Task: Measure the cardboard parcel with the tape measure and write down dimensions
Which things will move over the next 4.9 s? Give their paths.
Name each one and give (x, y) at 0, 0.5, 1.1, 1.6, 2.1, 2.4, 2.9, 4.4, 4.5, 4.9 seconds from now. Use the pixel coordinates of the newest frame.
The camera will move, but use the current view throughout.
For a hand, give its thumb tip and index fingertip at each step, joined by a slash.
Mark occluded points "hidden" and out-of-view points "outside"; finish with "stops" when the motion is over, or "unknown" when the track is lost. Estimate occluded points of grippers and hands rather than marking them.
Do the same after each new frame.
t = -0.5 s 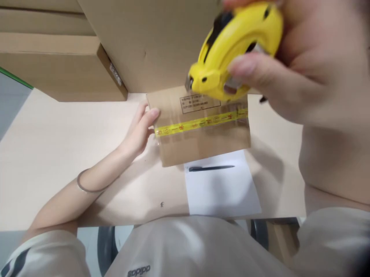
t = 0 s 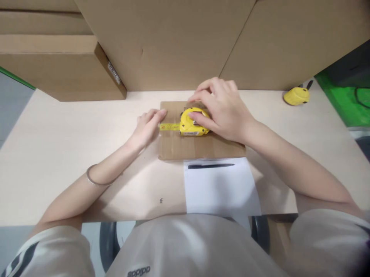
black pen: (211, 165) (220, 178) (229, 189) (229, 190) (229, 189) (226, 194) (232, 196) (257, 188) stops

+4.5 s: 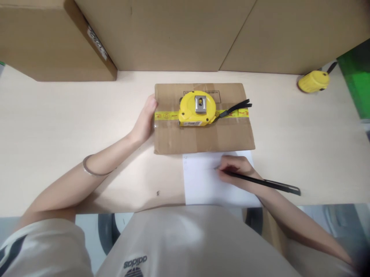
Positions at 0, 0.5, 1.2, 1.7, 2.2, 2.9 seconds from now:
black pen: (258, 181) (258, 182) (223, 180) (224, 189) (234, 186) (217, 157)
left hand: (154, 95)/(172, 97) (154, 94)/(173, 95) (154, 96)/(172, 96) (155, 96)/(173, 98) (151, 101)/(163, 87) (159, 112)/(165, 93)
right hand: (217, 172)/(224, 176) (217, 178)/(227, 181) (192, 178)/(196, 181) (197, 188)/(202, 193) (245, 169)/(243, 172) (190, 128)/(193, 97)

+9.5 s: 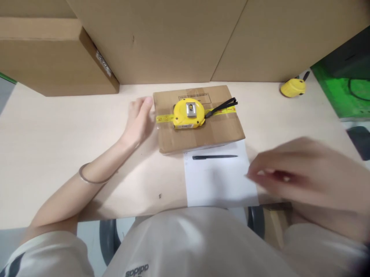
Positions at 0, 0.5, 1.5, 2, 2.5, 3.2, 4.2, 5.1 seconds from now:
black pen: (215, 157) (236, 178) (220, 176) (226, 184) (223, 188) (251, 184) (254, 181) (261, 172)
white sheet of paper: (219, 177) (219, 177) (219, 177) (219, 177) (219, 177) (219, 177) (219, 177) (216, 168)
left hand: (148, 99)/(153, 103) (187, 196)/(196, 170) (192, 193)/(194, 158) (191, 193)/(193, 159) stops
right hand: (242, 172)/(246, 172) (236, 160)/(237, 165) (192, 175)/(195, 178) (195, 184)/(201, 188) (195, 185)/(201, 189) (215, 182)/(218, 186) (217, 180)/(223, 184) (229, 175)/(233, 176)

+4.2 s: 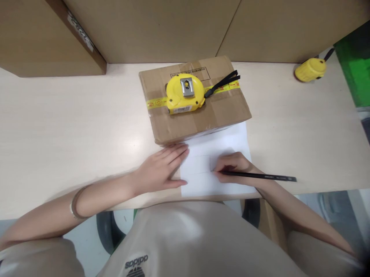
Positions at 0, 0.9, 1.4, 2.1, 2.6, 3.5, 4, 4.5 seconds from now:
small taped cardboard parcel: (195, 101) (195, 101) (195, 101) (197, 107) (197, 109) (196, 109) (199, 108) (201, 109)
yellow tape measure with metal clip and black strap: (185, 94) (185, 94) (185, 94) (210, 90) (322, 43) (283, 86) (267, 80) (190, 88)
black pen: (256, 175) (265, 167) (217, 147) (213, 146) stops
white sheet of paper: (214, 160) (215, 162) (210, 168) (212, 173) stops
left hand: (187, 186)/(190, 151) (185, 186)/(189, 151) (183, 196)/(186, 161) (158, 112)/(143, 74) (156, 111)/(145, 71) (150, 100)/(160, 91) (150, 99)/(159, 91) (127, 81)/(149, 73)
right hand: (215, 174)/(221, 178) (228, 168)/(233, 170) (240, 150)/(238, 148) (208, 112)/(213, 77) (297, 52)/(286, 50) (263, 105)/(268, 91) (250, 101)/(247, 79) (198, 103)/(173, 93)

